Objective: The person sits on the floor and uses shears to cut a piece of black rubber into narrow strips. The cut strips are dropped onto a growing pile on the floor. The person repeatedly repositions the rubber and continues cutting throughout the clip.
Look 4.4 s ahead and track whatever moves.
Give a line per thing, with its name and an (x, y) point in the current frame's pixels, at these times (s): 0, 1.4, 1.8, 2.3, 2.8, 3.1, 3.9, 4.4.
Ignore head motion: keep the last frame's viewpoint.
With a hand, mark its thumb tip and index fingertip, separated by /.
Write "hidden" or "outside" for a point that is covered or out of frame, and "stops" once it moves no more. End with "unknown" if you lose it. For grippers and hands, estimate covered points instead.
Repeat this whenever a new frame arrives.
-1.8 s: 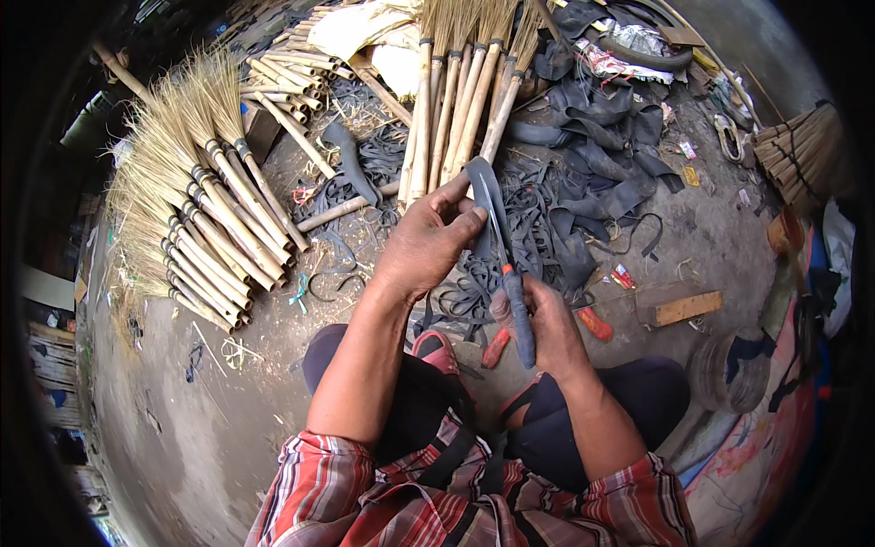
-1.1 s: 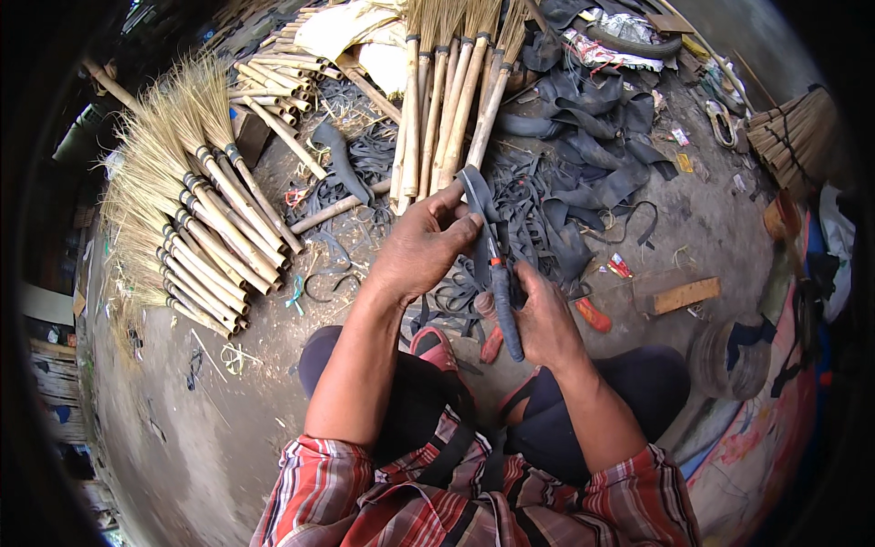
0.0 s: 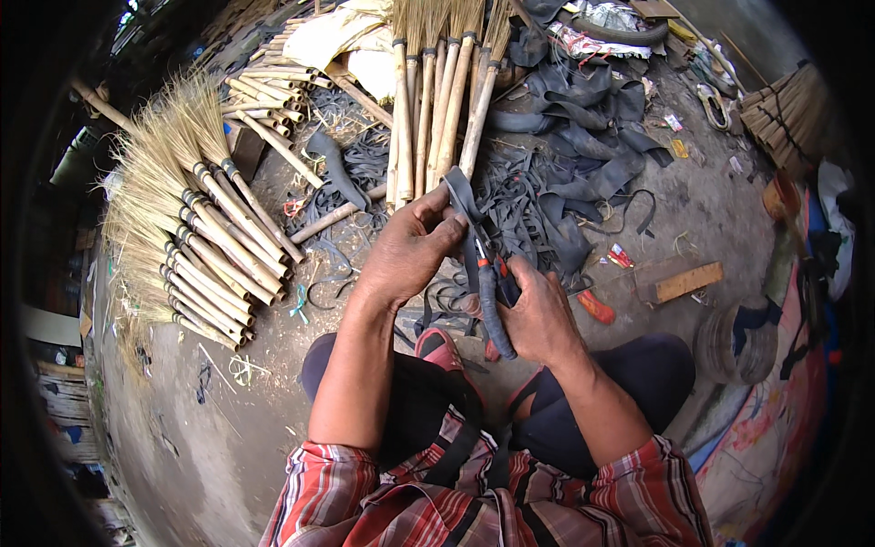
narrow black rubber strip: (463, 200) (447, 191) (461, 193) (464, 196) (457, 197) (458, 189) (435, 175) (445, 187)
left hand: (463, 216)/(475, 196) (449, 197)/(456, 177) (462, 210)/(469, 188) (466, 217)/(470, 185) (454, 208)/(460, 181) (454, 201)/(459, 177) (443, 195)/(455, 182) (445, 194)/(457, 179)

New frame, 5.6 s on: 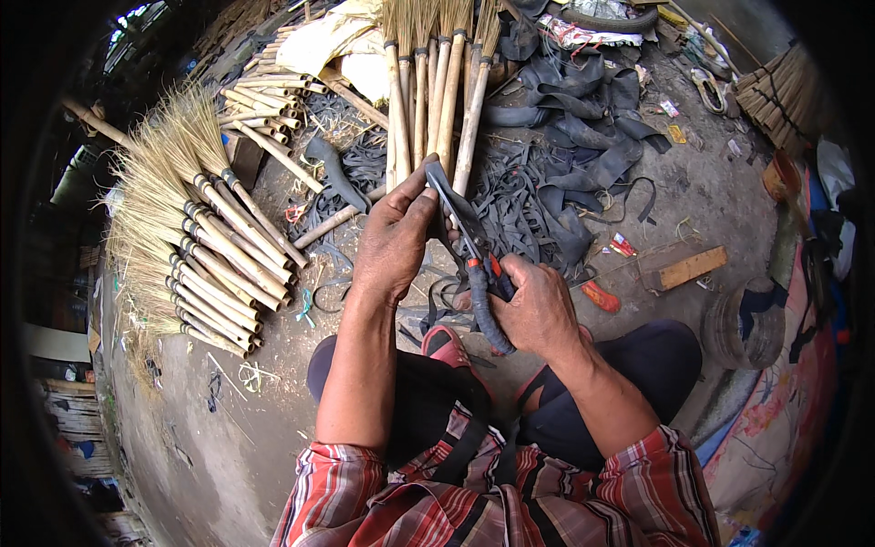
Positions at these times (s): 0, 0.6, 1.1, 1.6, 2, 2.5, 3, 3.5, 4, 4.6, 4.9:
shears with wrapped blue and orange handles: (477, 263) (485, 247) (489, 249) (713, 203) (738, 217) (734, 224) (712, 209) (615, 210) (554, 235) (542, 232) (549, 226)
narrow black rubber strip: (450, 200) (466, 210) (466, 218) hidden hidden hidden hidden hidden hidden hidden hidden
wide black rubber piece: (567, 230) (567, 230) (567, 230) (567, 230) (567, 230) (556, 235) (547, 216) (490, 196) (477, 189) (480, 192) (490, 194)
left hand: (437, 192)/(445, 165) (464, 217)/(472, 189) (482, 223)/(486, 224) (476, 188)/(450, 168) (535, 212)/(531, 227) (541, 218)/(520, 224) (538, 192)/(537, 198) (506, 156)/(503, 169) (474, 153)/(470, 165) (491, 166)/(487, 172) (498, 172)/(496, 177)
right hand: (465, 299)/(508, 291) (467, 282)/(505, 271) (478, 279)/(507, 285) (698, 213)/(666, 221) (734, 215)/(706, 224) (718, 227)/(703, 231) (693, 210)/(686, 221) (601, 227)/(598, 247) (552, 247)/(554, 280) (549, 244)/(532, 270) (559, 231)/(535, 260)

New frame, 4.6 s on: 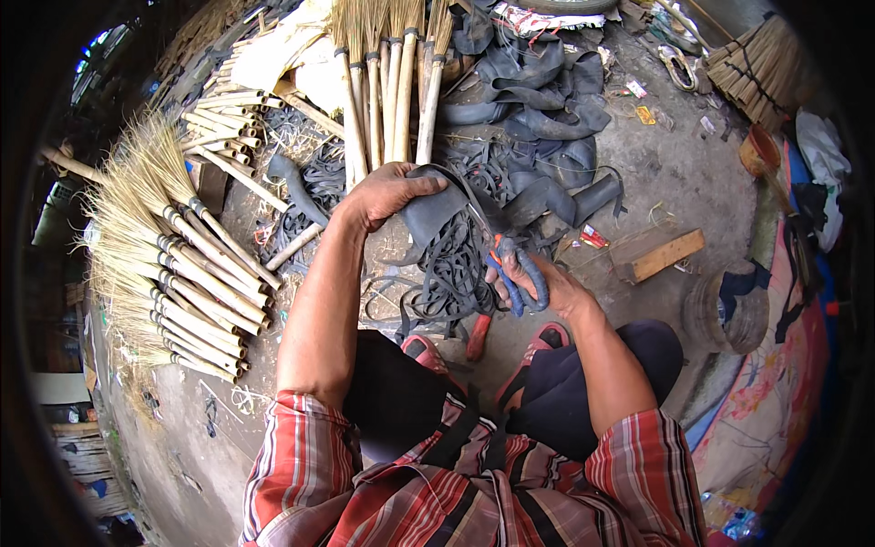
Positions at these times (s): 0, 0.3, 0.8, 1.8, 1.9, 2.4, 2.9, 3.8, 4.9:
shears with wrapped blue and orange handles: (498, 246) (505, 241) (510, 244) (537, 237) (543, 236) (592, 204) (524, 219) (550, 193) (445, 308)
wide black rubber piece: (432, 209) (441, 213) (449, 224) (479, 217) (485, 215) (515, 210) (439, 203) (466, 228) (346, 185)
left hand: (441, 182)/(440, 186) (446, 190)/(447, 193) (465, 202)/(451, 209) (506, 211)/(501, 217) (513, 209)/(508, 214) (527, 174)/(524, 197) (417, 107)/(436, 162) (439, 188)/(446, 187) (302, 158)/(328, 158)
right hand: (504, 262)/(493, 284) (513, 247)/(494, 274) (520, 261)/(504, 276) (536, 261)/(533, 276) (545, 259)/(539, 273) (564, 219)/(555, 223) (490, 263)/(490, 232) (514, 216)/(514, 222) (449, 341)/(437, 327)

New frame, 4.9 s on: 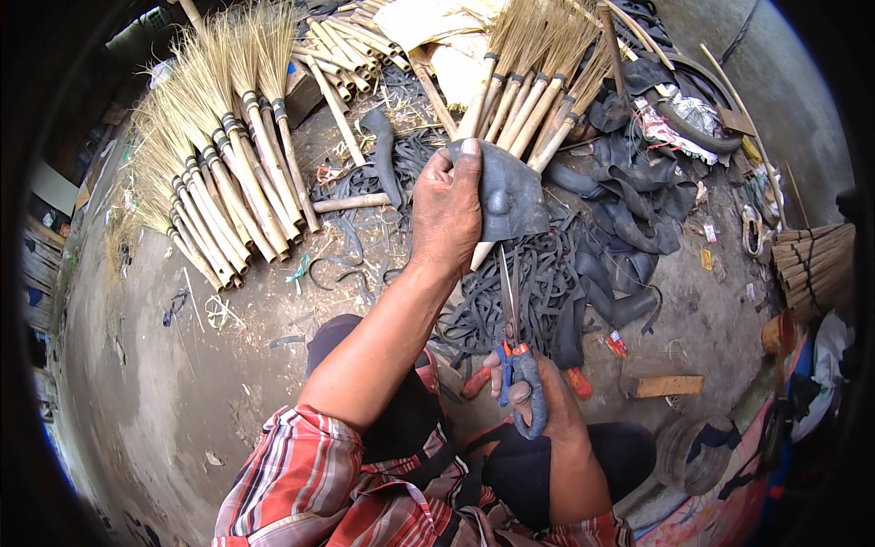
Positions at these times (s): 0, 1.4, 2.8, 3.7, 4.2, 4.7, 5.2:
shears with wrapped blue and orange handles: (514, 349) (545, 330) (545, 324) (536, 327) (542, 324) stops
wide black rubber piece: (503, 194) (546, 238) (551, 250) stops
left hand: (472, 141)/(487, 156) (542, 205)/(541, 197) (539, 209)/(551, 216) (533, 198)/(542, 204) (541, 208)/(555, 214) (529, 191)/(546, 221) (538, 202)/(549, 204)
right hand: (507, 381)/(492, 360) (535, 361)/(517, 348) (526, 348)/(521, 355) (516, 352)/(512, 362) (523, 345)/(519, 359) (510, 351)/(517, 360) (518, 353)/(521, 344)

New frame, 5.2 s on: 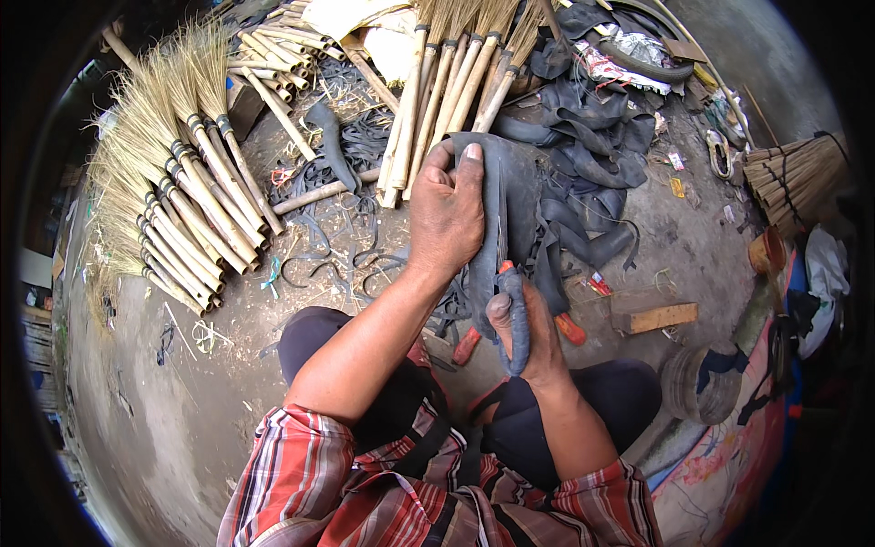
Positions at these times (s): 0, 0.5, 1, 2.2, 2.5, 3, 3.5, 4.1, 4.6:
shears with wrapped blue and orange handles: (506, 267) (519, 258) (530, 252) (501, 261) (514, 261) (487, 271) (495, 269) (481, 276) (497, 264)
wide black rubber piece: (500, 196) (504, 182) (515, 189) (496, 173) (507, 176) (482, 169) (485, 175) (475, 169) (496, 185)
left hand: (474, 145)/(488, 147) (491, 159)/(502, 155) (510, 179)/(516, 168) (480, 152)/(492, 147) (487, 153)/(500, 148) (453, 134)/(468, 137) (463, 143)/(477, 141) (442, 126)/(460, 142) (467, 137)/(482, 147)
right hand: (482, 299)/(488, 292) (501, 288)/(499, 297) (510, 277)/(508, 296) (484, 290)/(483, 300) (483, 293)/(490, 302) (473, 301)/(465, 295) (473, 294)/(475, 306) (458, 302)/(465, 310) (468, 293)/(479, 303)

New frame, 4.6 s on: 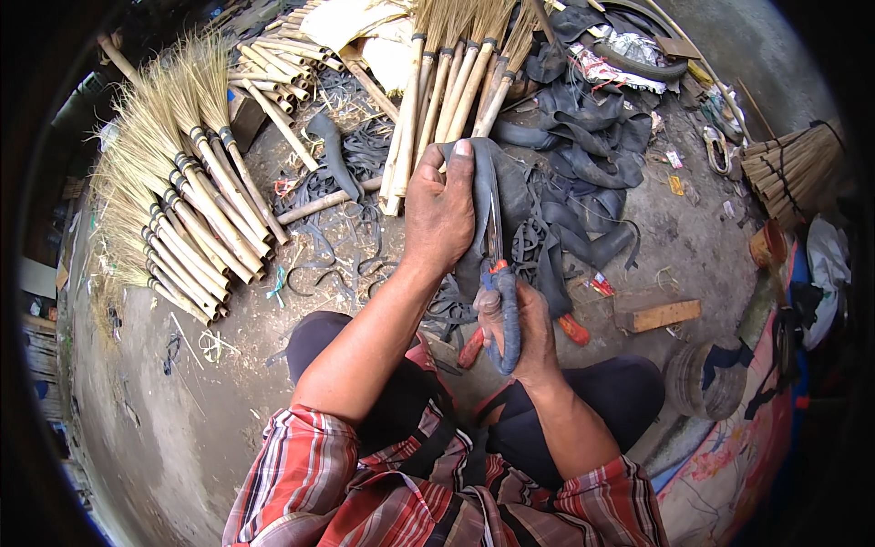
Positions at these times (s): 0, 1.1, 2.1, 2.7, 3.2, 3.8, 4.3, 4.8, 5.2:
shears with wrapped blue and orange handles: (498, 265) (536, 246) (603, 239) (527, 261) (521, 263) (526, 264) (522, 262) stops
wide black rubber piece: (494, 189) (507, 226) (548, 266) (477, 155) (490, 167) (490, 169) (494, 178) (492, 192) (497, 201)
left hand: (464, 143)/(479, 152) (513, 177)/(518, 203) (553, 244)/(552, 255) (487, 173)/(463, 140) (500, 193)/(477, 154) (502, 196)/(480, 157) (505, 207)/(501, 170) (503, 212)/(501, 181) (510, 222)/(512, 193)
right hand: (470, 294)/(481, 304) (516, 264)/(507, 280) (567, 250)/(568, 254) (511, 285)/(504, 278) (503, 291)/(500, 292) (506, 292)/(512, 304) (497, 290)/(507, 300) (490, 289)/(507, 298) (492, 284)/(505, 290)

